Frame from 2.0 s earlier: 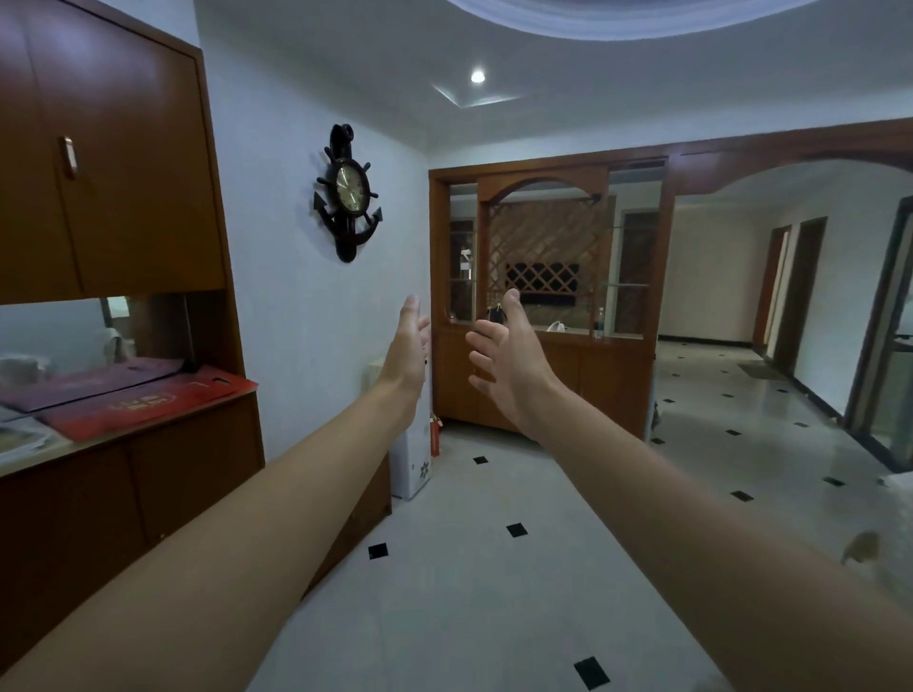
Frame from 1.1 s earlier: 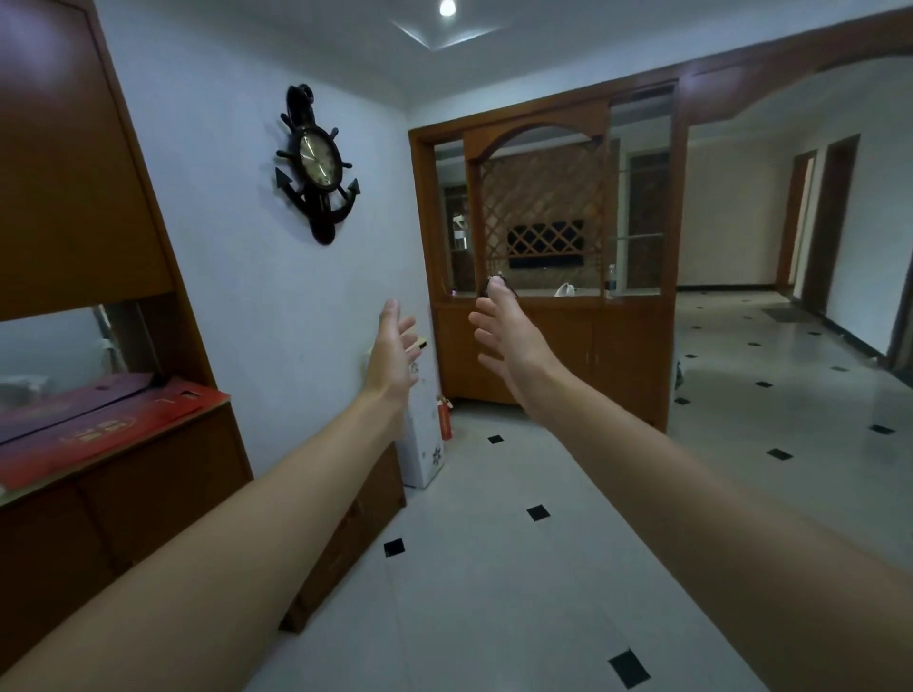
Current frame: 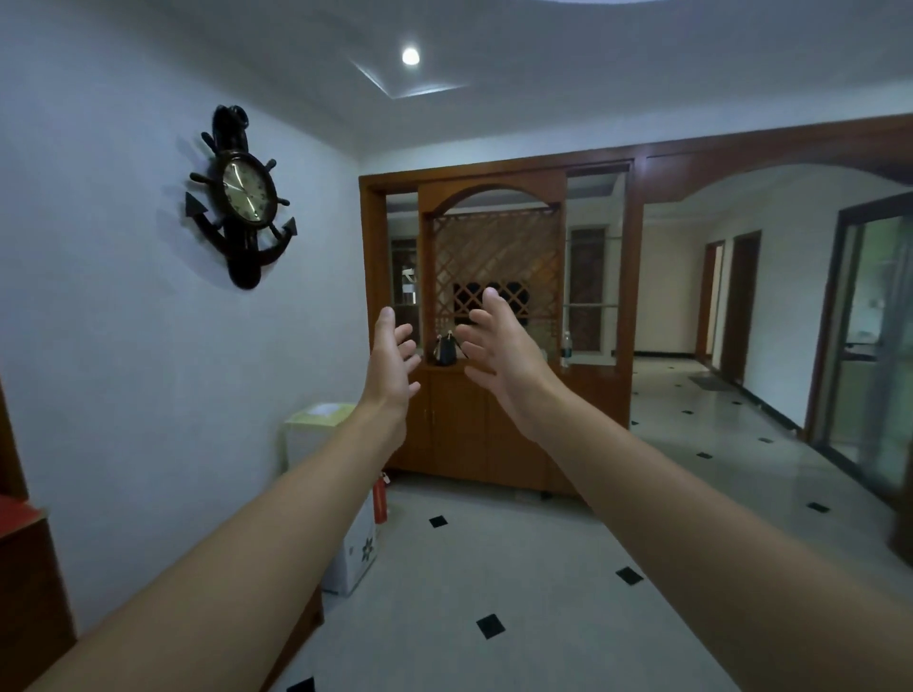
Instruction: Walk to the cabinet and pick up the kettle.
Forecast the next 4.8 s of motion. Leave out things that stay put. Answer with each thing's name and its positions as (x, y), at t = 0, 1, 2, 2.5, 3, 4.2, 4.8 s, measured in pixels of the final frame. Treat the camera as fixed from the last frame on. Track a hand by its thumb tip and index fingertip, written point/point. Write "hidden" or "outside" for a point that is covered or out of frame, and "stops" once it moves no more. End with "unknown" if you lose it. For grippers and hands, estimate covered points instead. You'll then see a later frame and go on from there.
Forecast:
left hand: (387, 310)/(410, 323) (397, 271)/(410, 278) (398, 237)/(411, 240) (423, 247)/(433, 249) (414, 257)/(420, 259) (415, 274)/(422, 277) (418, 274)/(423, 277)
right hand: (482, 293)/(472, 307) (454, 267)/(449, 273) (437, 237)/(436, 240) (450, 248)/(451, 249) (437, 257)/(434, 257) (434, 267)/(433, 268) (438, 272)/(434, 273)

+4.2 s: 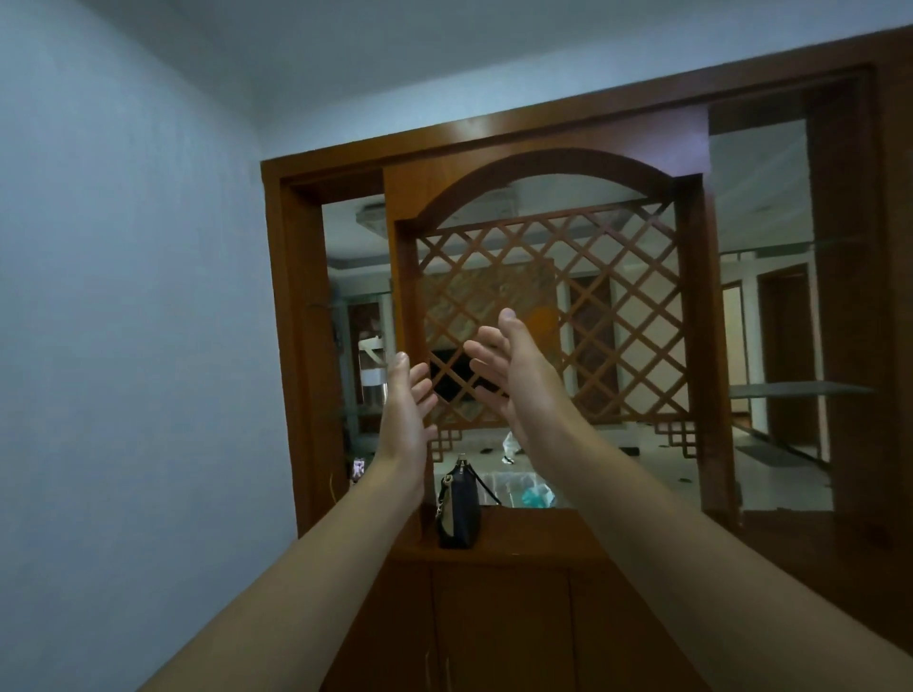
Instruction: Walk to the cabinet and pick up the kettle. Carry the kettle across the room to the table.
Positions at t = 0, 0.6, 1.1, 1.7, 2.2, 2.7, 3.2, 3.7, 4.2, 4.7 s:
left hand: (403, 353)/(429, 360) (405, 350)/(420, 355) (374, 356)/(386, 356) (354, 377)/(363, 379) (359, 359)/(359, 363) (362, 351)/(373, 354) (350, 357)/(362, 357) (357, 370)/(375, 374) stops
right hand: (502, 312)/(480, 321) (479, 336)/(458, 340) (430, 349)/(419, 352) (388, 365)/(380, 369) (386, 358)/(376, 362) (390, 355)/(384, 355) (375, 355)/(380, 356) (382, 363)/(371, 373) (375, 356)/(370, 367) (369, 355)/(372, 360)

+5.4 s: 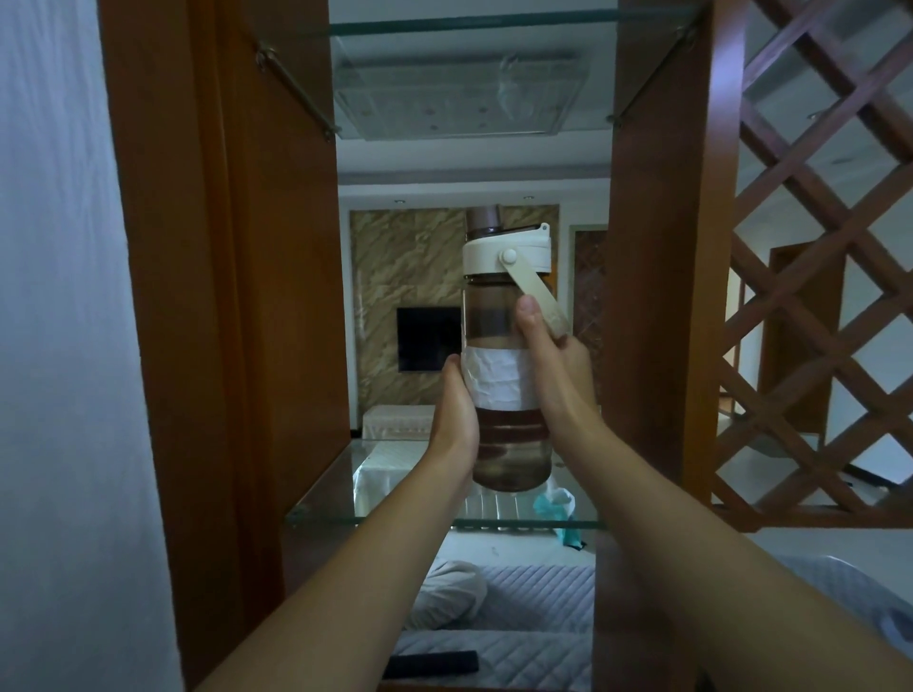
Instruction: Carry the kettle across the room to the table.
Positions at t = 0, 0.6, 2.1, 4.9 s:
translucent brown water bottle with white lid (kettle): (508, 357) (510, 351) (671, 349) hidden
left hand: (454, 354)/(508, 364) (457, 350)/(503, 355) (582, 358)/(656, 360) unknown
right hand: (517, 302)/(508, 323) (527, 300)/(503, 324) (747, 256)/(701, 333) unknown

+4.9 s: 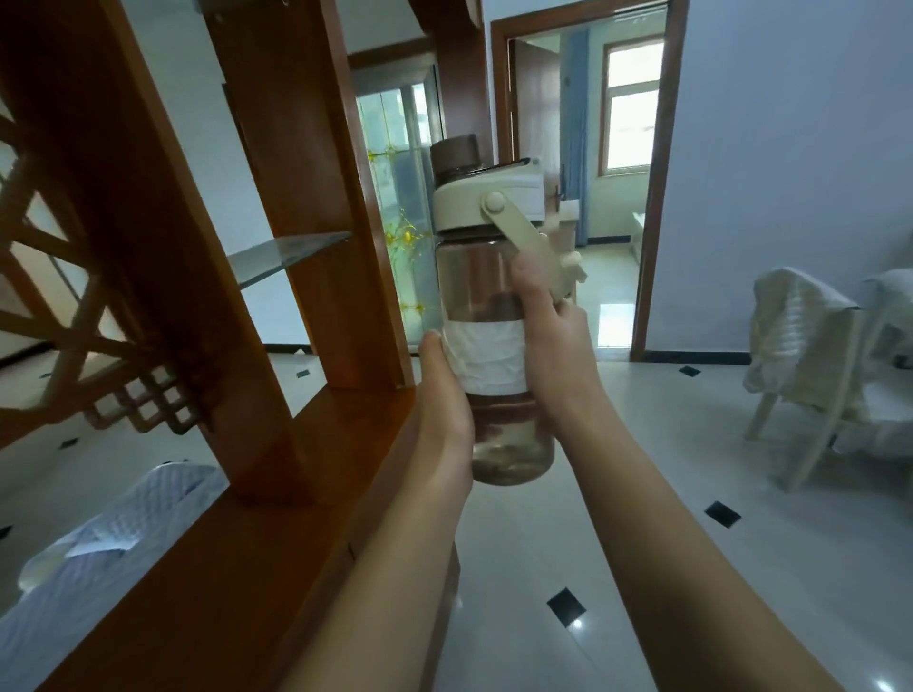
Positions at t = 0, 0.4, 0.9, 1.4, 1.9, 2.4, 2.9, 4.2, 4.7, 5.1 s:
translucent brown water bottle with white lid (kettle): (494, 322) (503, 264) (542, 213) (573, 199) (551, 200) (524, 192) (468, 195) (363, 211) (332, 212) (313, 214)
left hand: (439, 324)/(484, 321) (466, 266)/(496, 269) (514, 214)/(542, 218) (547, 200)/(566, 207) (529, 202)/(545, 209) (504, 194)/(517, 199) (452, 199)/(466, 199) (347, 219)/(356, 223) (319, 221)/(324, 225) (302, 220)/(307, 224)
right hand: (514, 262)/(489, 279) (506, 214)/(498, 237) (549, 173)/(540, 202) (584, 165)/(572, 181) (559, 169)/(548, 183) (528, 166)/(523, 175) (474, 172)/(464, 186) (368, 189)/(360, 201) (342, 190)/(328, 205) (316, 196)/(308, 205)

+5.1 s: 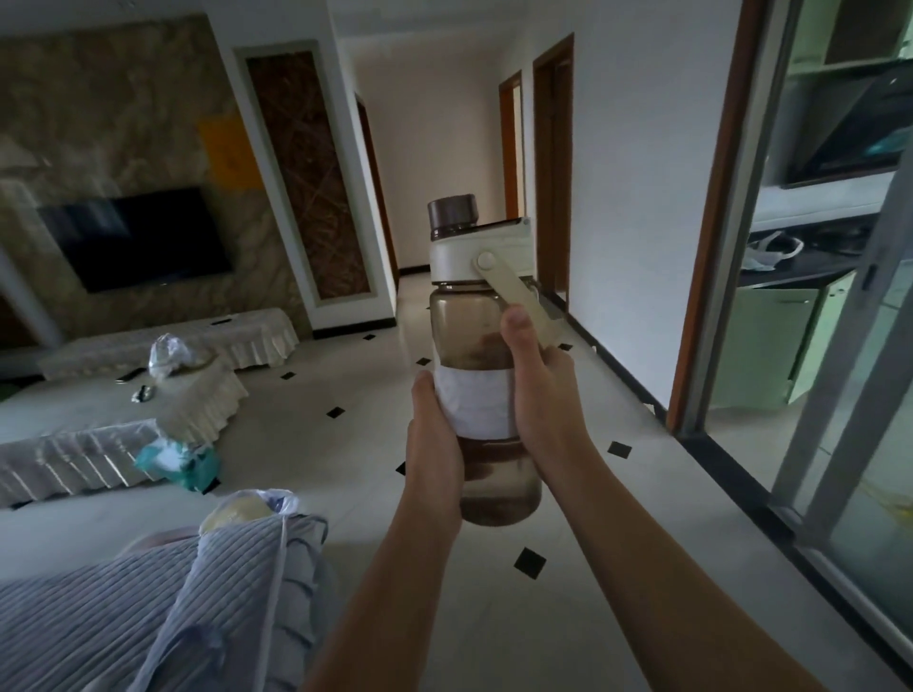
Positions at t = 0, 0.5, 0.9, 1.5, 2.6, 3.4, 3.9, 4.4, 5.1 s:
translucent brown water bottle with white lid (kettle): (486, 370) (423, 305) (346, 285) (336, 271) (293, 263) (291, 250) (272, 243) (232, 242) (201, 253)
left hand: (433, 378)/(473, 385) (403, 292)/(412, 321) (326, 299)/(348, 302) (316, 283)/(346, 288) (276, 272)/(297, 271) (276, 258)/(292, 259) (255, 251)/(271, 249) (217, 251)/(234, 248) (186, 260)/(203, 263)
right hand: (498, 317)/(479, 329) (427, 260)/(406, 270) (329, 242)/(329, 267) (327, 235)/(320, 246) (286, 237)/(285, 250) (289, 227)/(284, 239) (272, 219)/(265, 234) (229, 221)/(224, 232) (199, 234)/(194, 248)

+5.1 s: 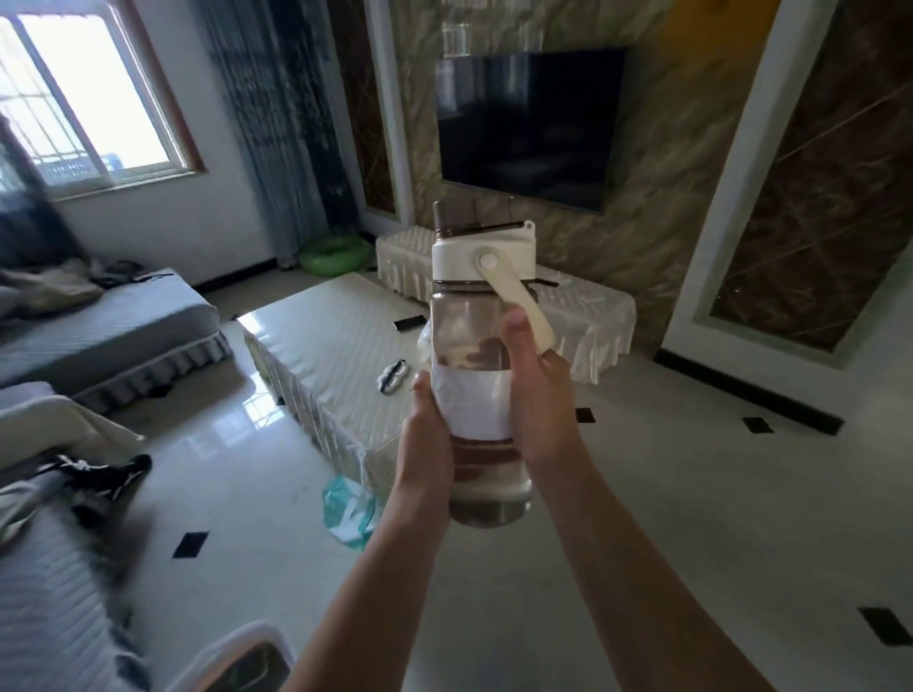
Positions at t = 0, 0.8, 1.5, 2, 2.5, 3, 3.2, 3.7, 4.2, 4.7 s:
translucent brown water bottle with white lid (kettle): (484, 372) (436, 242) (271, 226) (252, 215) (262, 203) (279, 194) (267, 195) (251, 204) (243, 223) (242, 216)
left hand: (424, 372)/(483, 386) (388, 250)/(446, 253) (241, 231)/(283, 242) (223, 218)/(262, 231) (235, 206)/(269, 218) (262, 196)/(289, 208) (260, 199)/(276, 205) (250, 209)/(262, 215) (231, 220)/(252, 234) (237, 217)/(253, 229)
right hand: (510, 307)/(470, 339) (448, 189)/(425, 225) (259, 179)/(269, 206) (245, 176)/(245, 203) (256, 167)/(256, 192) (270, 161)/(277, 180) (255, 164)/(268, 191) (237, 175)/(256, 195) (237, 200)/(248, 221) (230, 191)/(241, 211)

